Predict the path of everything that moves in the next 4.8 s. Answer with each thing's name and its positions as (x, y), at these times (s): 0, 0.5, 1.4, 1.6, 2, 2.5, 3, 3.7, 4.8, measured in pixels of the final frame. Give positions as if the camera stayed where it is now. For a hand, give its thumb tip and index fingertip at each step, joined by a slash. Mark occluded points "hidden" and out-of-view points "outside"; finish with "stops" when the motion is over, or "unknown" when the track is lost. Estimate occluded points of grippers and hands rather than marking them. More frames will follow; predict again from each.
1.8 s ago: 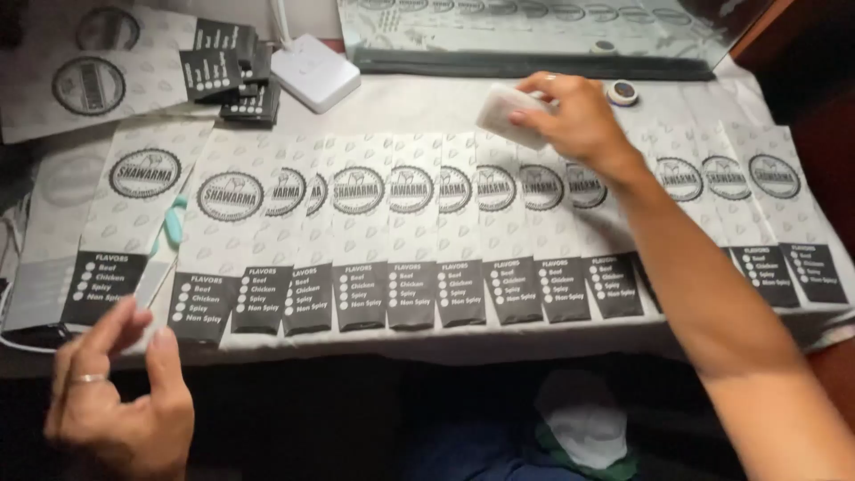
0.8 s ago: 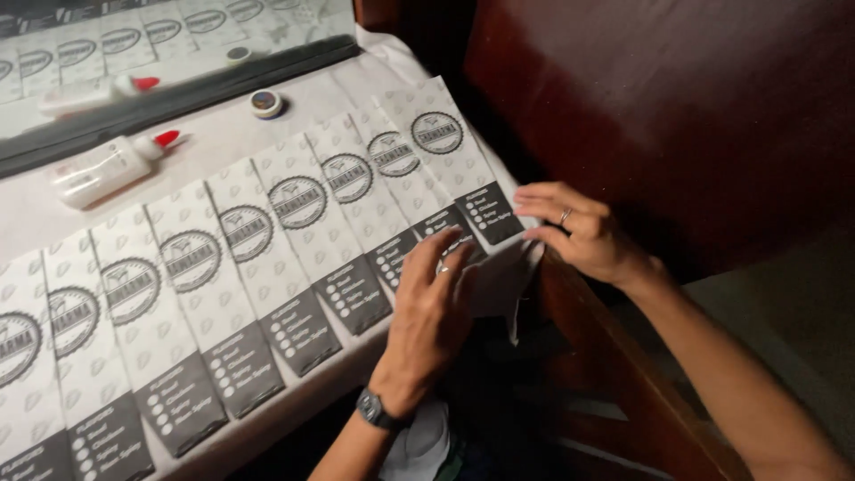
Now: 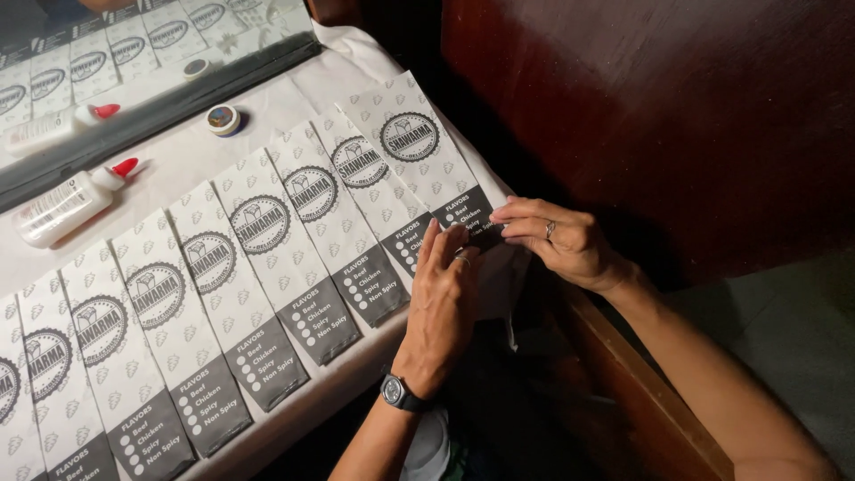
left hand: (481, 258)/(475, 254) (471, 248)/(458, 245) (472, 242)/(460, 235) (467, 248)/(456, 238) (483, 248)/(468, 206) (467, 284)/(452, 236) (422, 293)/(417, 278) (415, 295)/(423, 282) (418, 277)/(406, 266)
right hand: (503, 234)/(495, 232) (485, 221)/(491, 200) (483, 219)/(485, 192) (491, 209)/(485, 192) (495, 213)/(489, 187) (496, 219)/(470, 215) (450, 270)/(437, 261) (452, 273)/(445, 267) (433, 250)/(435, 236)

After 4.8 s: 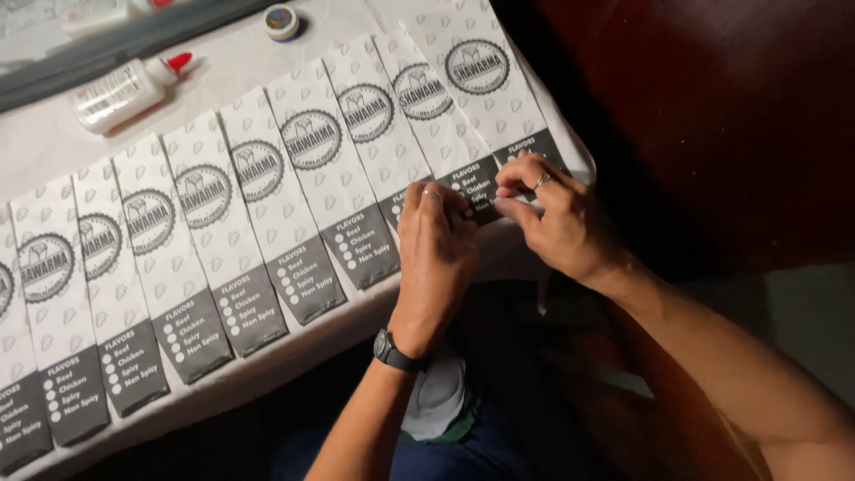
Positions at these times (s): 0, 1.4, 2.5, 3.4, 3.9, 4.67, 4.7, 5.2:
shawarma paper wrapper: (379, 143) (375, 147) (393, 146) (393, 147) (386, 152) (398, 126) stops
shawarma paper wrapper: (325, 171) (325, 171) (325, 171) (325, 171) (325, 171) (330, 173) (332, 174) (346, 178)
left hand: (469, 226)/(460, 212) (423, 264)/(410, 238) (428, 242)/(423, 252) (435, 240)/(418, 234) (415, 262)/(419, 247) (378, 291)/(377, 276) (377, 290)/(376, 279) (389, 275)/(381, 289)
right hand: (492, 199)/(497, 183) (460, 230)/(430, 222) (450, 234)/(466, 237) (447, 226)/(441, 214) (462, 220)/(433, 219) (400, 278)/(382, 259) (401, 277)/(385, 259) (400, 266)/(411, 268)

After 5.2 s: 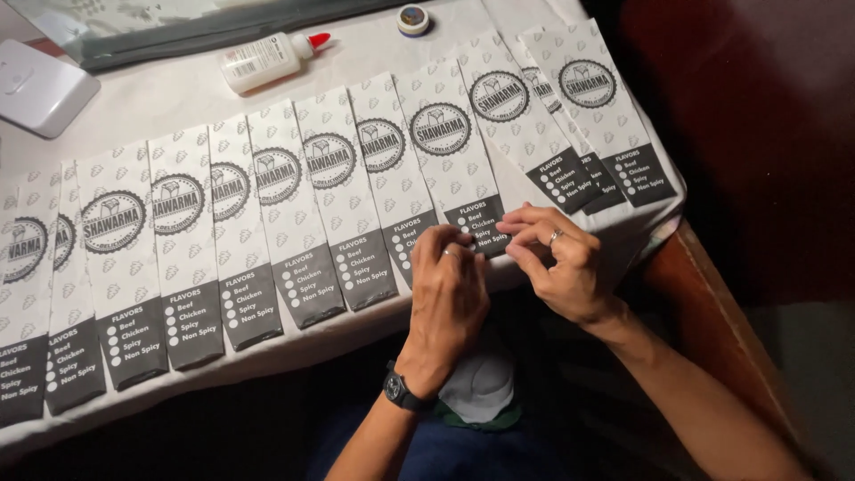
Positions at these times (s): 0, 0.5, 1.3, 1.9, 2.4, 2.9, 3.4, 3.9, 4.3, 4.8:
shawarma paper wrapper: (452, 159) (451, 159) (448, 158) (442, 124) stops
shawarma paper wrapper: (390, 175) (390, 175) (390, 175) (381, 175) (387, 172) (384, 173) (368, 187) (328, 196) (412, 169) (402, 162)
shawarma paper wrapper: (338, 191) (338, 191) (338, 191) (338, 191) (338, 191) (338, 191) (338, 191) (338, 191) (345, 193) (368, 183)
left hand: (479, 253)/(470, 264) (465, 262)/(466, 251) (450, 279)/(457, 263) (416, 286)/(415, 273) (420, 268)/(413, 279) (413, 277)/(405, 259) (424, 276)/(412, 261) (399, 306)/(411, 281) (445, 296)/(402, 252) (407, 296)/(402, 273)
right hand: (500, 243)/(509, 246) (498, 241)/(503, 227) (490, 241)/(475, 221) (450, 277)/(439, 256) (441, 258)/(453, 260) (449, 254)/(451, 244) (459, 250)/(451, 246) (444, 261)/(414, 248) (518, 224)/(496, 199) (431, 284)/(422, 268)

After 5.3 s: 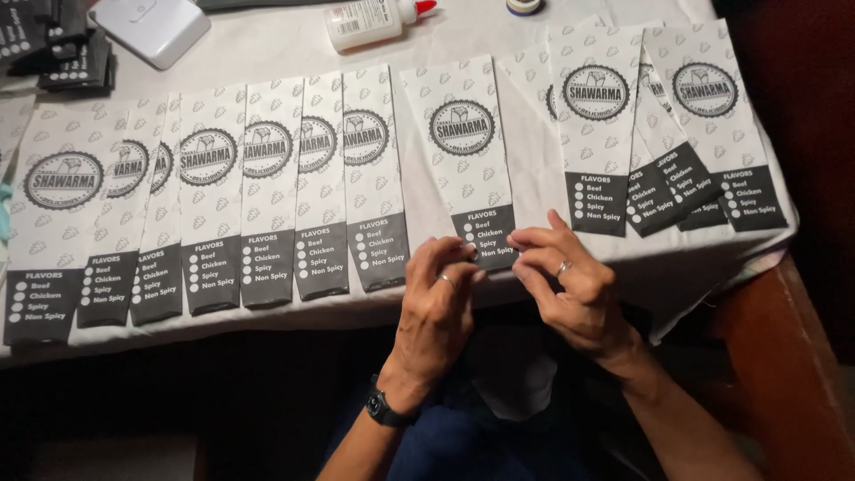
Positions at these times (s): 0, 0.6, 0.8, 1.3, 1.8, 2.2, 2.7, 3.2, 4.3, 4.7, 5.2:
shawarma paper wrapper: (469, 160) (465, 162) (460, 162) (452, 174) (483, 160) (581, 131) stops
shawarma paper wrapper: (367, 171) (367, 171) (367, 171) (367, 171) (366, 176) (425, 166) (429, 168) (430, 166) (440, 175) (502, 148) (543, 138)
shawarma paper wrapper: (318, 176) (318, 176) (318, 176) (318, 176) (318, 176) (318, 176) (318, 176) (318, 176) (318, 176) (314, 182) (404, 167)
left hand: (481, 269)/(472, 271) (471, 272)/(462, 247) (500, 259)/(469, 230) (464, 269)/(465, 244) (427, 283)/(405, 251) (490, 290)/(460, 234) (438, 285)/(441, 280) (442, 272)/(426, 272) (427, 278)/(437, 260) (390, 259)/(347, 232) (469, 298)/(429, 240)
right hand: (508, 261)/(516, 267) (507, 257)/(510, 239) (504, 255)/(505, 237) (506, 252)/(509, 242) (533, 255)/(515, 223) (491, 274)/(487, 239) (468, 283)/(467, 273) (468, 265)/(487, 258) (498, 255)/(481, 241) (527, 246)/(506, 209) (477, 271)/(461, 251)

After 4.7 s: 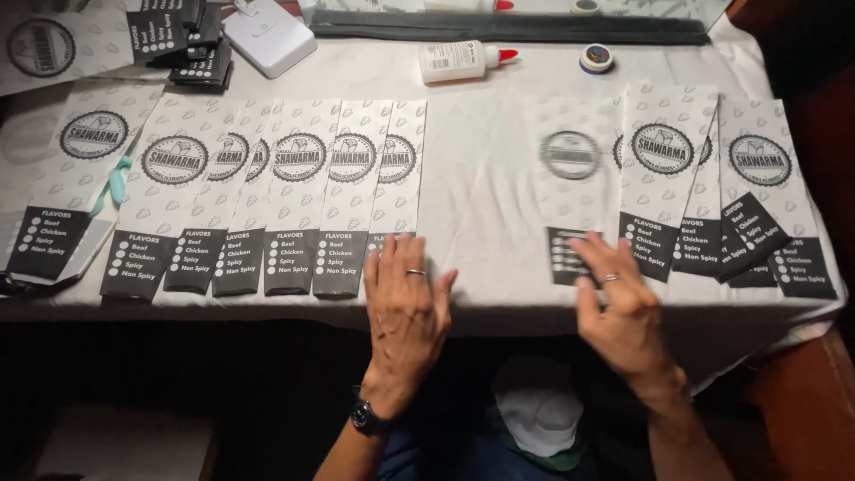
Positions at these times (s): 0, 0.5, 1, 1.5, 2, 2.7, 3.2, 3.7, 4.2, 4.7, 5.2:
shawarma paper wrapper: (573, 186) (672, 174) stops
shawarma paper wrapper: (395, 191) (485, 189) (491, 191) (490, 193) (486, 196) (507, 193) (591, 184) (578, 168) stops
shawarma paper wrapper: (346, 190) (346, 190) (346, 190) (346, 190) (346, 190) (346, 190) (455, 190) (465, 188) stops
left hand: (456, 271)/(422, 240) (526, 317)/(500, 258) (479, 302)/(490, 299) (486, 290)/(471, 300) (477, 280)/(478, 267) (426, 302)/(449, 267) (536, 281)/(498, 226) (459, 303)/(464, 275) (453, 308)/(468, 299) (458, 300)/(468, 292) (463, 287)/(457, 291)
right hand: (583, 279)/(570, 241) (537, 293)/(529, 271) (512, 305)/(510, 296) (510, 285)/(522, 294) (516, 288)/(515, 270) (520, 287)/(505, 272) (614, 264)/(598, 247) (475, 304)/(474, 282) (502, 310)/(486, 301) (497, 303)/(489, 297) (491, 286)/(497, 291)

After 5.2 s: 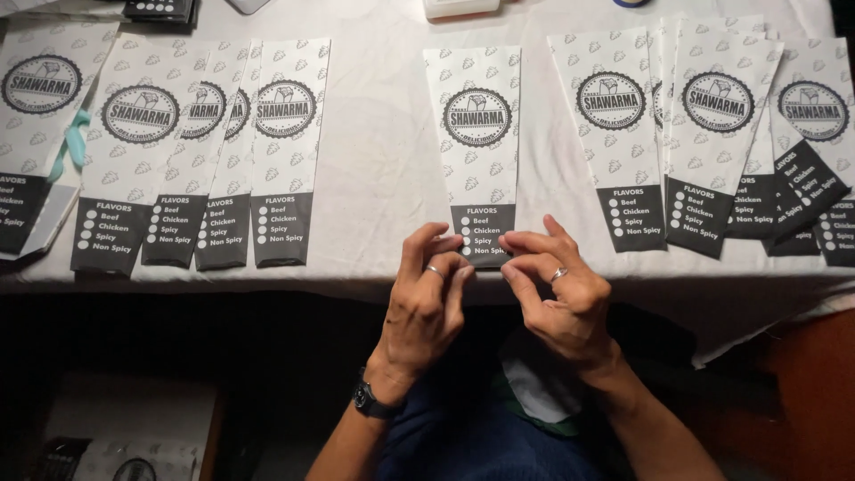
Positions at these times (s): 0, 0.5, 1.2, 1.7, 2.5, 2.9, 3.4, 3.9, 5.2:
shawarma paper wrapper: (478, 152) (479, 153) (470, 163) (506, 156) (665, 132) stops
shawarma paper wrapper: (283, 144) (283, 144) (283, 144) (279, 145) (508, 157) (501, 155) (499, 156) (496, 155) (590, 142)
left hand: (469, 262)/(463, 267) (464, 262)/(468, 248) (457, 262)/(456, 239) (336, 205)/(292, 171) (482, 279)/(496, 245) (487, 270)/(492, 269) (491, 262)/(476, 269) (476, 258)/(476, 245) (299, 208)/(239, 178)
right hand: (501, 261)/(507, 266) (492, 259)/(505, 240) (476, 263)/(475, 245) (518, 256)/(501, 238) (507, 275)/(508, 256) (523, 282)/(525, 270) (517, 265)/(529, 271) (518, 258)/(525, 250) (625, 240)/(608, 204)

